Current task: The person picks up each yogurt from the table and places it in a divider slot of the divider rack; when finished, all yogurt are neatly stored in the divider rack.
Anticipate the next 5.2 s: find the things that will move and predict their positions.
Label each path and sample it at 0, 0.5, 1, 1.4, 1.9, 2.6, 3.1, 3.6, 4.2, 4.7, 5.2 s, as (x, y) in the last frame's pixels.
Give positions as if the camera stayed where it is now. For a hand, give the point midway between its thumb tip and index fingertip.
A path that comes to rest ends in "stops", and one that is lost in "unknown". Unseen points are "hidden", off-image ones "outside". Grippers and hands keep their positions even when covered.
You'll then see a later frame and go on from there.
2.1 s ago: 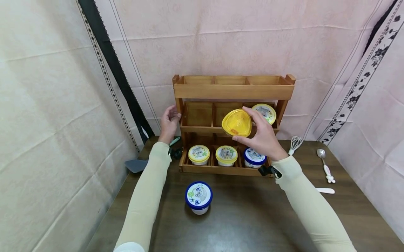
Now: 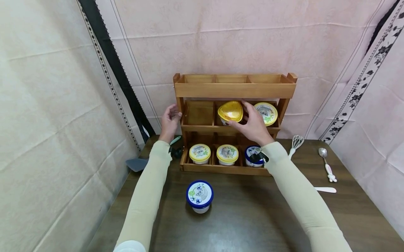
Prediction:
yogurt cup with round blue lid: (200, 195) (200, 195) (200, 195) (200, 195) (200, 195) (199, 196) (199, 196) (199, 187) (202, 165) (205, 148) (204, 129)
right hand: (233, 111) (239, 120) (230, 137) (218, 153) (205, 176) (198, 195) (197, 195) (199, 185) (202, 163) (204, 146) (204, 129)

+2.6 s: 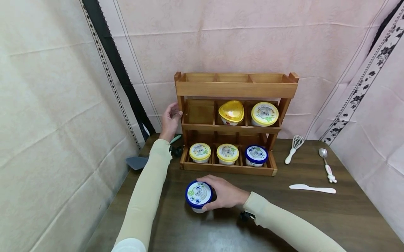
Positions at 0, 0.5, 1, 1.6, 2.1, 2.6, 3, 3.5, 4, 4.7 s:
yogurt cup with round blue lid: (199, 195) (199, 195) (200, 185) (203, 164) (205, 147) (205, 128) (203, 119) (202, 111) (197, 112) (196, 112)
right hand: (198, 194) (197, 194) (199, 184) (202, 162) (205, 145) (205, 128) (202, 119) (200, 112) (197, 113) (197, 112)

